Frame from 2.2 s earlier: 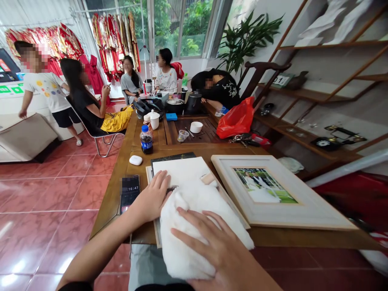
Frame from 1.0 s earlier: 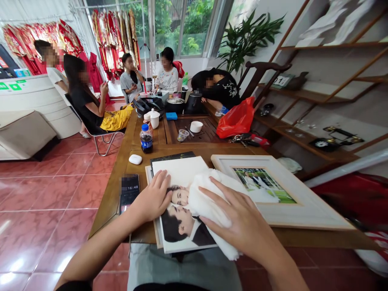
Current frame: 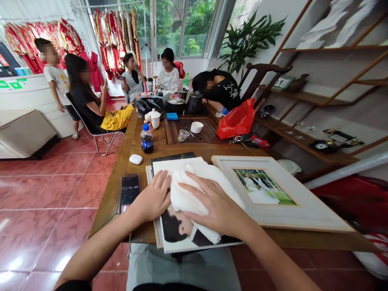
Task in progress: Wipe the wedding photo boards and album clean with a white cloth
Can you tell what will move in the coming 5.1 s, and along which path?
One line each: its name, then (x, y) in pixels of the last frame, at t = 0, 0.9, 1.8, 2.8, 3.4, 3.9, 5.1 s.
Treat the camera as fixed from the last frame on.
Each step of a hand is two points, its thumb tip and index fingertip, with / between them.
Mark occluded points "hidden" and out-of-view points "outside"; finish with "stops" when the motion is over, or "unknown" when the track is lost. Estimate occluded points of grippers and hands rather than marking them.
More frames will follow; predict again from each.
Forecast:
white cloth: (200, 194) (197, 185) (197, 172) (198, 182) (212, 217) (200, 170) (202, 168)
right hand: (186, 209)/(179, 184) (186, 200)/(178, 177) (185, 180)/(181, 163) (187, 192)/(181, 173) (204, 244)/(189, 212) (189, 179)/(185, 162) (194, 173)/(192, 158)

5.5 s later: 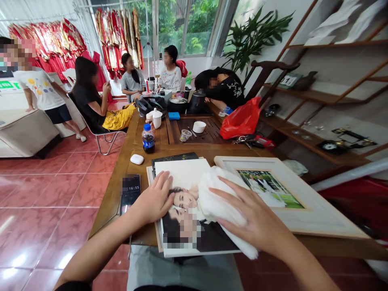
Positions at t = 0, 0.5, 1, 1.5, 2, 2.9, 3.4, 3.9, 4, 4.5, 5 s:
white cloth: (226, 204) (222, 223) (220, 221) (220, 221) (226, 218) (219, 208) (210, 207) (212, 191) (209, 195) (209, 183) (201, 188)
right hand: (218, 214)/(210, 189) (209, 244)/(196, 214) (204, 246)/(192, 215) (201, 242)/(189, 214) (208, 233)/(200, 206) (207, 217)/(201, 193) (195, 220)/(188, 195) (201, 201)/(195, 181) (197, 206)/(190, 185) (197, 190)/(194, 172) (193, 208)/(183, 185)

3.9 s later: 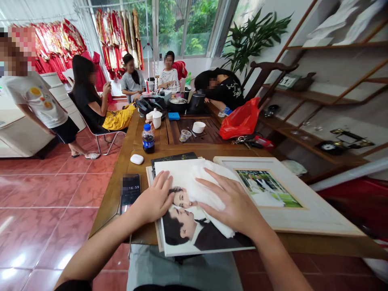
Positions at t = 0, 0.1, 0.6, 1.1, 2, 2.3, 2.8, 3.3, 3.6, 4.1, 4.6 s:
white cloth: (211, 191) (208, 194) (208, 182) (200, 187) (244, 215) (328, 194) (286, 194) (310, 209) stops
wedding photo board with yellow stand: (196, 207) (196, 207) (196, 207) (196, 207) (196, 207) (196, 207) (193, 204) (195, 201) (195, 201) (211, 207) (282, 223)
right hand: (200, 201)/(195, 180) (197, 206)/(190, 185) (196, 189)/(194, 172) (192, 207)/(183, 185) (248, 228)/(238, 208) (309, 210)/(354, 192) (263, 200)/(262, 184) (229, 258)/(213, 264) (228, 252)/(216, 263) (252, 263)/(249, 288) unknown

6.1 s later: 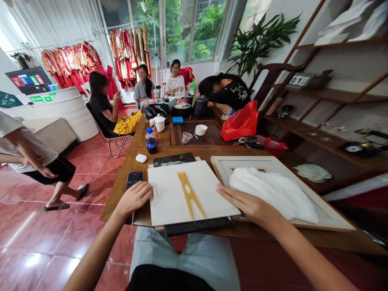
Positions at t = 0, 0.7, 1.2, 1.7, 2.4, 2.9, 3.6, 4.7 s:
white cloth: (273, 192) (266, 194) (226, 206) (206, 185) (201, 170) (208, 188) (204, 188) (200, 170)
left hand: (149, 193)/(153, 191) (183, 205)/(178, 188) (184, 203)/(178, 187) (190, 209)/(182, 192) (188, 201)/(184, 189) (190, 203)/(182, 173) stops
right hand: (235, 200)/(221, 191) (248, 194)/(250, 174) (236, 216)/(221, 192) (206, 198)/(198, 178) (203, 192)/(195, 175) (220, 211)/(208, 203) (216, 216)/(201, 206) (198, 183)/(194, 167)

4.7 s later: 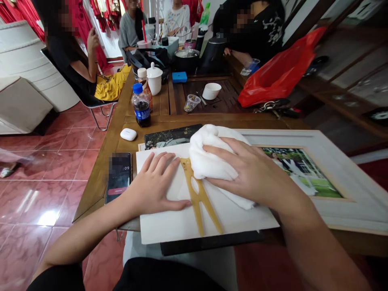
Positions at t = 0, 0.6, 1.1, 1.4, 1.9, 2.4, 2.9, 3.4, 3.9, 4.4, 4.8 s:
white cloth: (218, 160) (217, 161) (237, 203) (226, 178) (234, 195) (215, 155) (235, 201) (205, 156) (220, 204) (210, 167) (220, 194)
left hand: (194, 208)/(183, 161) (193, 207)/(182, 161) (194, 207)/(181, 162) (191, 208)/(180, 162) (191, 208)/(178, 161) (190, 208)/(179, 161) (189, 208)/(180, 162) (188, 208)/(179, 163) (187, 208)/(180, 161) (191, 218)/(179, 165) (190, 218)/(180, 160)
right hand: (206, 175)/(201, 150) (206, 176)/(200, 153) (238, 226)/(220, 196) (220, 192)/(211, 167) (228, 214)/(217, 186) (205, 169)/(199, 147) (233, 219)/(216, 193) (196, 172)/(185, 151) (224, 238)/(197, 209) (196, 189)/(185, 164) (217, 223)/(196, 195)

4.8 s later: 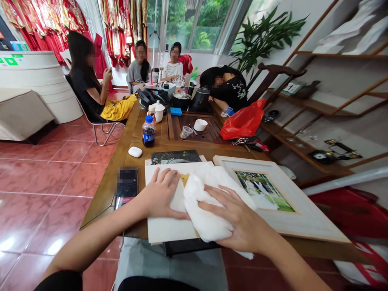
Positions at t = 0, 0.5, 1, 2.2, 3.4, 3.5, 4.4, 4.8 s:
white cloth: (213, 204) (207, 189) (208, 188) (210, 192) (219, 203) (214, 191) (214, 191) (203, 177)
right hand: (212, 229)/(195, 205) (200, 212)/(190, 189) (202, 207)/(193, 186) (204, 213)/(194, 191) (216, 222)/(205, 199) (209, 208)/(201, 187) (209, 204)/(203, 185) (197, 191)/(189, 175)

